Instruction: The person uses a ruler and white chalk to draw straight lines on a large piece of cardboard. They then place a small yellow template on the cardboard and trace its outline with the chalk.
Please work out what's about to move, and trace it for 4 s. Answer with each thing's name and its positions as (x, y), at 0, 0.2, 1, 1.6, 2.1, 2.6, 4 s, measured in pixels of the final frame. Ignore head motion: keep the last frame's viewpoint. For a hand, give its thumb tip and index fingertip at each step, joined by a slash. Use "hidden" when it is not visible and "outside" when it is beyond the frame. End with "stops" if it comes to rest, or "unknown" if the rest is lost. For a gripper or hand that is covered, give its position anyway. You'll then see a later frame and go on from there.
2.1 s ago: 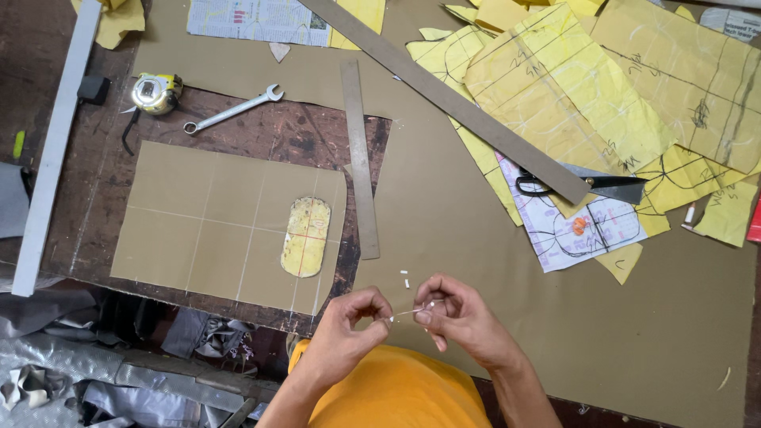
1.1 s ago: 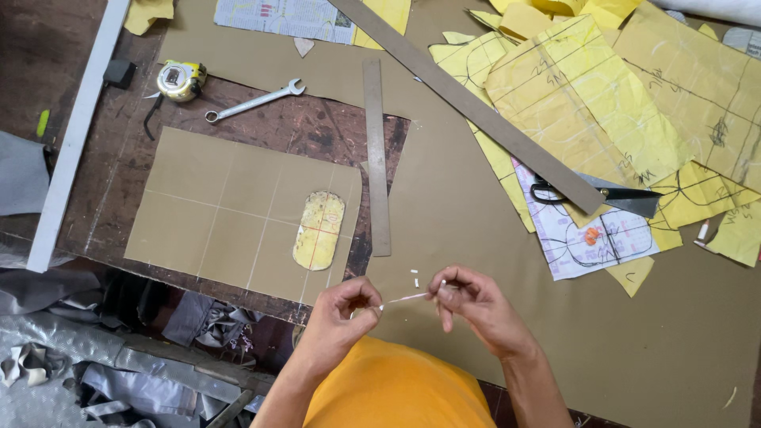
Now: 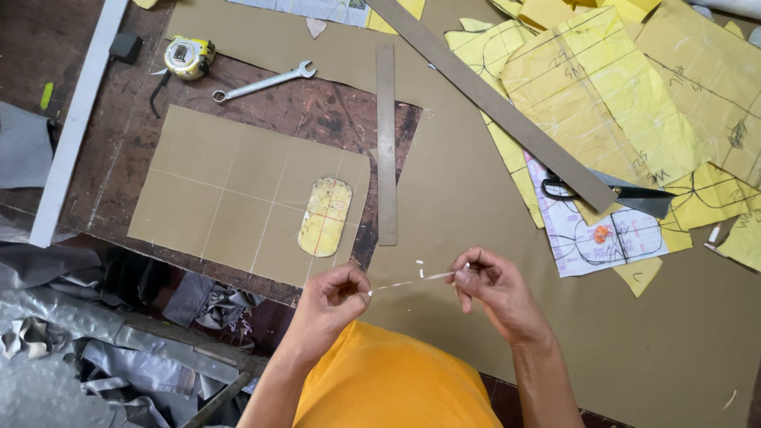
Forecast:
white chalk marking pencil: (466, 267) (469, 264) (489, 264) (498, 265) (497, 262) (487, 269) (467, 266)
thin white paper strip: (411, 282) (416, 277) (429, 276) (426, 278) (415, 279) (383, 284) (371, 288)
left hand: (365, 299)/(365, 299) (361, 299)/(361, 297) (362, 303)/(361, 302) (352, 303)/(352, 302) (336, 302)/(334, 301) (318, 305)/(317, 305) (261, 328)/(265, 326)
right hand: (460, 274)/(455, 272) (469, 273)/(461, 266) (490, 271)/(481, 264) (490, 271)/(486, 267) (497, 268)/(485, 265) (489, 268)/(482, 264) (467, 268)/(461, 263)

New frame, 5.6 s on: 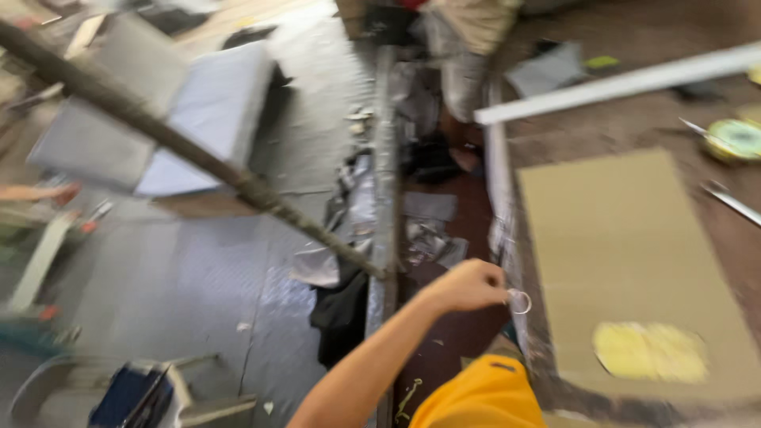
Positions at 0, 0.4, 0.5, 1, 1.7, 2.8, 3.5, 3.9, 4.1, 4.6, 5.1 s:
white chalk marking pencil: hidden hidden hidden outside outside outside outside outside (756, 397) (725, 353) (726, 359)
thin white paper strip: (520, 302) (434, 329) (400, 315) (400, 315) hidden hidden hidden hidden hidden hidden hidden
left hand: (506, 300)/(500, 299) (408, 310)/(409, 290) (389, 306)/(389, 302) (435, 303)/(443, 282) outside (528, 360)/(533, 355) (664, 356)/(696, 342) (664, 365)/(700, 342) (666, 365)/(702, 342) (671, 373)/(705, 346) (669, 371)/(706, 346)

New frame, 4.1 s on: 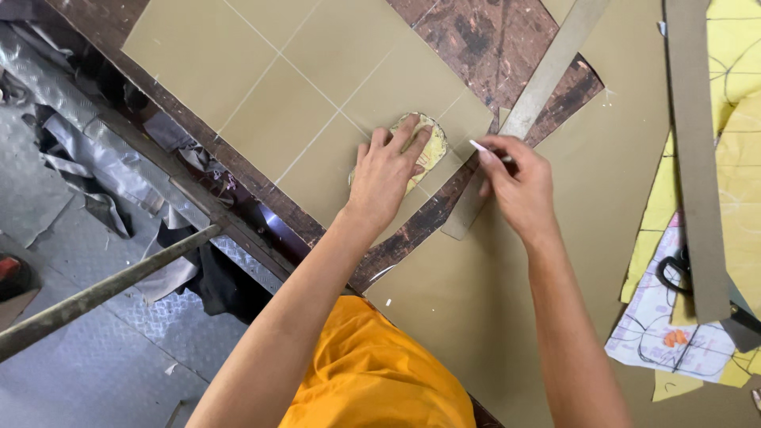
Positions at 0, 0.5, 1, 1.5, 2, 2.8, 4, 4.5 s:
white chalk marking pencil: (484, 151) (447, 122) (450, 128) (453, 131) (455, 140) (456, 150) (461, 154) (452, 157)
left hand: (418, 173)/(427, 127) (425, 176)/(432, 127) (424, 174)/(433, 126) (424, 174)/(436, 126) (424, 173)/(438, 126) (422, 171)/(441, 133) (424, 173)/(443, 147) (422, 172)/(442, 145)
right hand: (483, 154)/(479, 145) (450, 124)/(447, 113) (455, 127)/(447, 118) (458, 133)/(453, 125) (458, 139)/(454, 131) (461, 151)/(459, 145) (462, 153)/(463, 148) (452, 161)/(455, 152)

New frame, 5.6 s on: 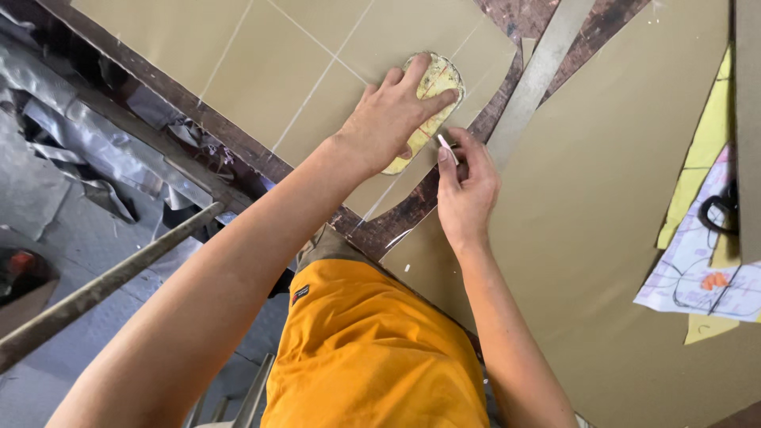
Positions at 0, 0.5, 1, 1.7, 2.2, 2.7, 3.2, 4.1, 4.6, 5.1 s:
white chalk marking pencil: (448, 149) (475, 79) (462, 68) (457, 65) (448, 54) (433, 47) (427, 48) (408, 58) (420, 46) (409, 55)
left hand: (397, 155)/(455, 91) (403, 139)/(440, 61) (413, 143)/(436, 64) (434, 113)/(439, 62) (432, 112)/(438, 66) (428, 112)/(435, 74) (426, 106)/(430, 68) (428, 110)/(426, 74) (426, 111)/(422, 80) (426, 117)/(422, 87)
right hand: (443, 152)/(449, 133) (471, 86)/(478, 74) (462, 77)/(464, 56) (461, 76)/(463, 58) (458, 63)/(453, 45) (446, 53)/(435, 36) (439, 50)/(426, 34) (422, 55)/(405, 43) (425, 41)/(416, 30) (416, 51)/(407, 39)

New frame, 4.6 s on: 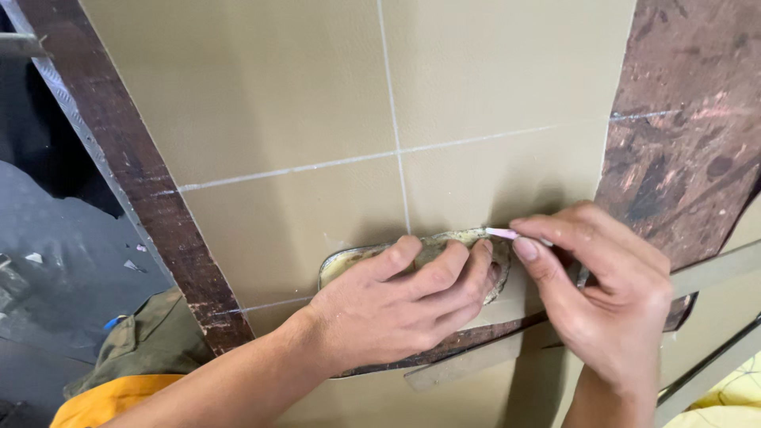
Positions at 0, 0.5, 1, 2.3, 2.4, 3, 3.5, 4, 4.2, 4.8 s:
white chalk marking pencil: (511, 235) (488, 230) (468, 233) (458, 232) (439, 237) (419, 241) (437, 238) (464, 231) (566, 221) (510, 242)
left hand: (450, 301)/(475, 264) (443, 306)/(467, 270) (440, 310)/(467, 274) (415, 349)/(428, 282) (414, 348)/(427, 281) (414, 352)/(422, 288) (410, 350)/(420, 285) (405, 346)/(426, 279) (403, 351)/(429, 284) (414, 324)/(469, 248)
right hand: (521, 235)/(527, 219) (500, 232)/(506, 216) (480, 240)/(482, 219) (468, 239)/(468, 220) (453, 240)/(451, 223) (432, 248)/(427, 230) (450, 243)/(444, 225) (485, 239)/(490, 226) (564, 225)/(573, 222) (518, 246)/(525, 235)

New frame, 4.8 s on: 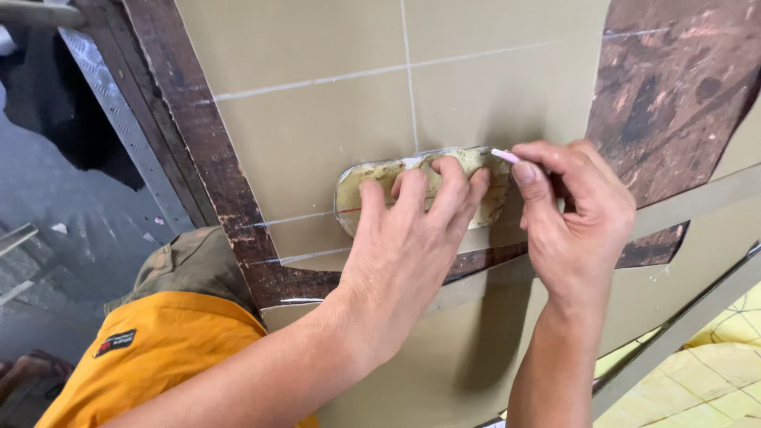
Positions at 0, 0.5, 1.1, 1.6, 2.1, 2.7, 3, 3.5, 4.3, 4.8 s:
white chalk marking pencil: (510, 158) (499, 153) (482, 150) (506, 148) (504, 148) (526, 169) (526, 169) (527, 188) (514, 299) hidden
small yellow oval template: (422, 196) (422, 196) (422, 196) (422, 196) (422, 196) (422, 196) (422, 196) (422, 196) (422, 196) (439, 200)
left hand: (423, 241)/(474, 165) (422, 233)/(473, 157) (419, 236)/(467, 156) (420, 237)/(470, 157) (423, 233)/(479, 155) (421, 232)/(485, 156) (425, 225)/(496, 161) (421, 220)/(504, 170) (393, 221)/(512, 174) (408, 219)/(497, 192)
right hand: (518, 161)/(524, 150) (504, 153)/(511, 147) (491, 151)/(493, 140) (507, 144)/(513, 137) (512, 146)/(516, 136) (533, 167)/(539, 164) (533, 168)/(538, 163) (532, 188)/(537, 186) (507, 278)/(510, 290) (456, 246)/(498, 226)

